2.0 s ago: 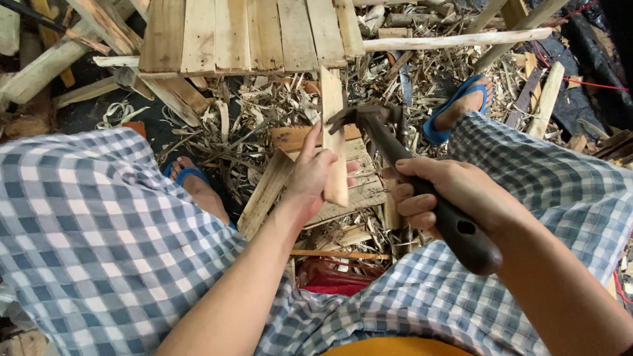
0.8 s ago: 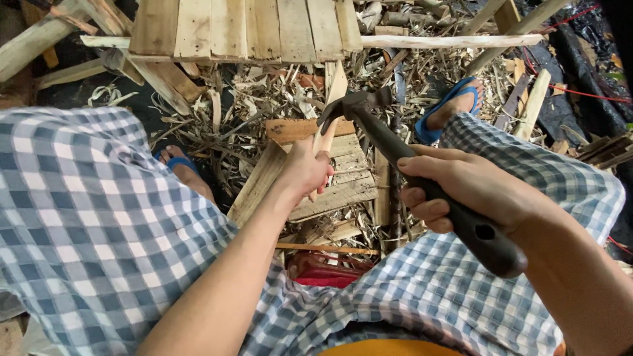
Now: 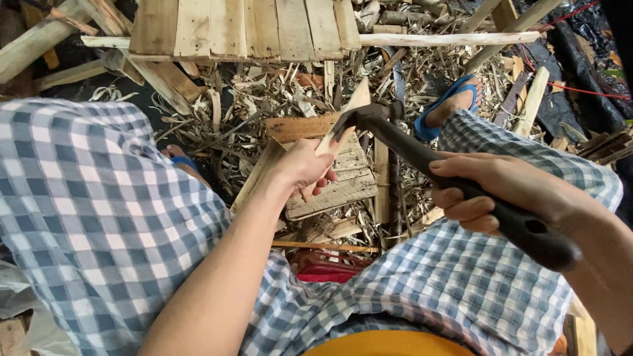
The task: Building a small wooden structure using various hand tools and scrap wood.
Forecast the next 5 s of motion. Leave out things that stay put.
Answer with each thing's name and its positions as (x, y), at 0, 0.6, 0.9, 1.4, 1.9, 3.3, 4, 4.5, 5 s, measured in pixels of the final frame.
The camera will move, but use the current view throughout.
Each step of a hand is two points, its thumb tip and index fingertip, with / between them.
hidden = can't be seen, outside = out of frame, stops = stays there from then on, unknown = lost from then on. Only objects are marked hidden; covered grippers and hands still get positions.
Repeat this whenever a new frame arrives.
claw hammer with black handle: (447, 176) (474, 176) (478, 174) (464, 183) (436, 180) (419, 212) (407, 215) (405, 209) (420, 205)
pale short wooden slat: (334, 138) (340, 142) (338, 143) (340, 129) (332, 116) (326, 161) stops
left hand: (332, 159)/(333, 152) (330, 165)/(334, 158) (329, 165)/(334, 162) (326, 156)/(333, 156) (337, 165)/(325, 130) (334, 193)/(318, 184) (319, 144)/(322, 144) (314, 150)/(316, 148) (313, 136)/(307, 138)
right hand: (443, 165)/(426, 169) (479, 164)/(466, 171) (482, 163)/(503, 184) (463, 183)/(423, 183) (433, 189)/(403, 171) (410, 222)/(421, 222) (404, 218)/(419, 225) (401, 205)/(380, 207) (414, 197)/(422, 201)

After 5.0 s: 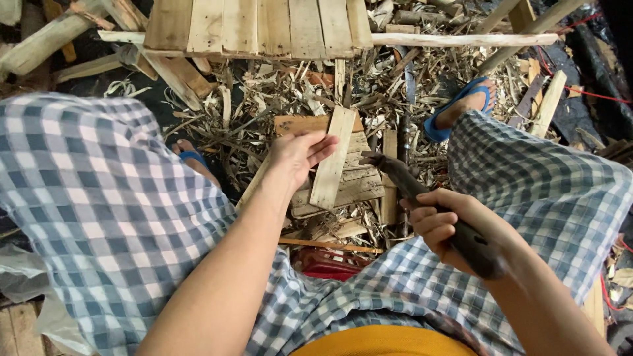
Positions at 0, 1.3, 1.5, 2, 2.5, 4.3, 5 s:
claw hammer with black handle: (427, 205) (388, 219) (392, 241) (388, 194) (371, 171) (365, 175) (353, 165)
left hand: (321, 132)/(315, 133) (301, 124)/(296, 127) (309, 118)/(305, 116) (306, 129)/(308, 125) (314, 121)/(325, 129) (310, 112)/(308, 111) (313, 108)/(320, 125)
right hand: (421, 197)/(429, 201) (383, 191)/(385, 202) (373, 207)/(380, 211) (365, 172)/(360, 175) (356, 156)/(354, 154) (348, 156)/(350, 157) (339, 151)/(341, 151)

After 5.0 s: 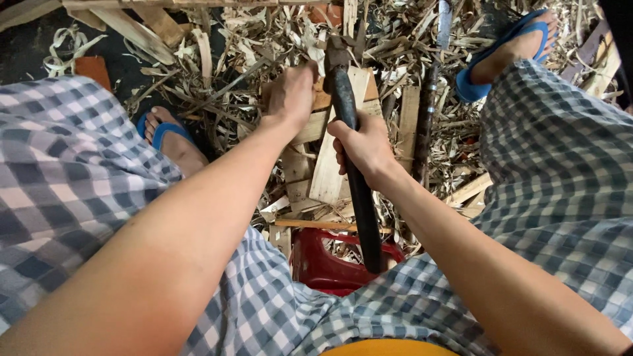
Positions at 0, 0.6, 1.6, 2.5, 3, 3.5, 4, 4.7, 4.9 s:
claw hammer with black handle: (353, 148) (356, 150) (353, 144) (350, 146) (348, 146) (346, 148) (347, 149) (358, 139) (354, 135)
left hand: (305, 68)/(314, 90) (297, 87)/(311, 95) (297, 76)/(306, 94) (305, 88)/(307, 87) (293, 78)/(306, 80) (302, 96)/(307, 81) (292, 88)/(304, 96) (286, 87)/(298, 92) (295, 83)/(303, 88)

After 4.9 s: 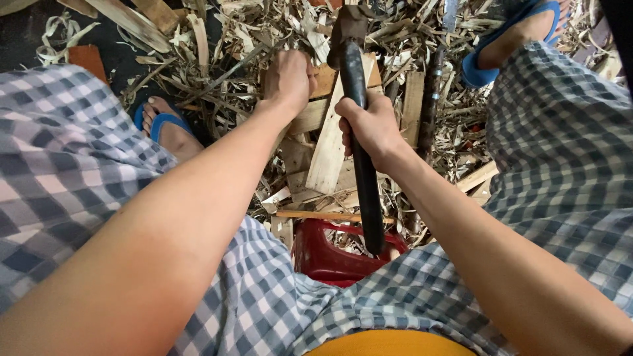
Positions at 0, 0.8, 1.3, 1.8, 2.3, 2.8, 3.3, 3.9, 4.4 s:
claw hammer with black handle: (360, 124) (357, 134) (354, 135) (354, 136) (353, 136) (353, 134) (353, 134) stops
left hand: (299, 68)/(307, 74) (300, 74)/(308, 82) (303, 79)/(310, 82) (304, 81)/(308, 83) (299, 68)/(311, 88) (307, 78)/(311, 86) (304, 65)/(315, 88) (300, 65)/(314, 73) (304, 66)/(300, 65)
right hand: (341, 109)/(346, 110) (340, 121)/(345, 120) (339, 122)/(342, 123) (338, 125)/(339, 124) (340, 127)/(342, 125) (339, 125)/(341, 124) (338, 127)/(339, 125) (338, 129)/(340, 128) (341, 126)/(347, 126)

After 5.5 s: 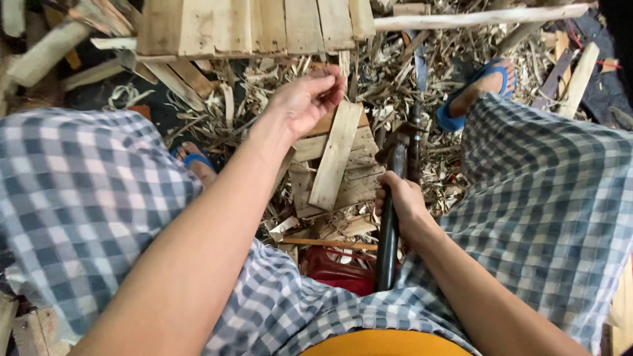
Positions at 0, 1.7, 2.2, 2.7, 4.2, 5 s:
pale short wooden slat: (335, 155) (335, 155) (335, 155) (346, 149) (277, 184) (290, 68)
darker tan wooden slat: hidden (277, 177) (277, 177) (277, 177) (291, 156) (302, 56)
right hand: (381, 178)/(380, 184) (374, 189)/(380, 193) (371, 186)/(377, 192) (374, 182)/(376, 190) stops

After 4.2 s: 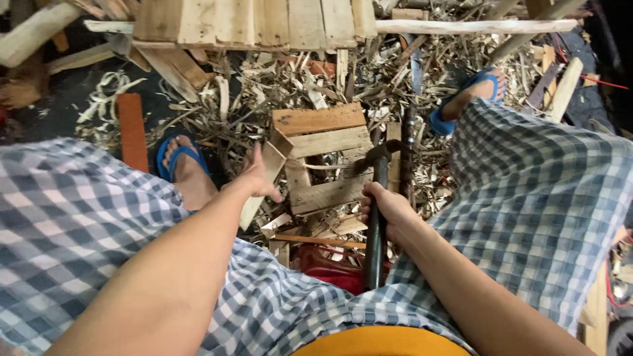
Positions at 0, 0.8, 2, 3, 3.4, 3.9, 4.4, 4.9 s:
claw hammer with black handle: (378, 210) (375, 206) (382, 204) (383, 207) (379, 239) stops
pale short wooden slat: (261, 185) (280, 64) (300, 71) (297, 133) (305, 130) (304, 132) (331, 119) (340, 109)
darker tan wooden slat: (276, 156) (291, 53) (312, 56) (306, 115) (315, 114) (312, 114) (326, 105) (335, 100)
left hand: (282, 201)/(254, 147) (314, 81)/(284, 36) (327, 75)/(299, 57) (326, 109)/(283, 97) (327, 104)/(281, 95) (322, 100)/(287, 103) (328, 78)/(332, 82) (320, 60)/(343, 56)
right hand: (363, 187)/(366, 194) (363, 187)/(363, 192) (364, 181)/(369, 188) (412, 206)/(404, 202) (356, 136)/(341, 146) (330, 189)/(324, 167) (339, 172)/(321, 160) (372, 139)/(332, 149)

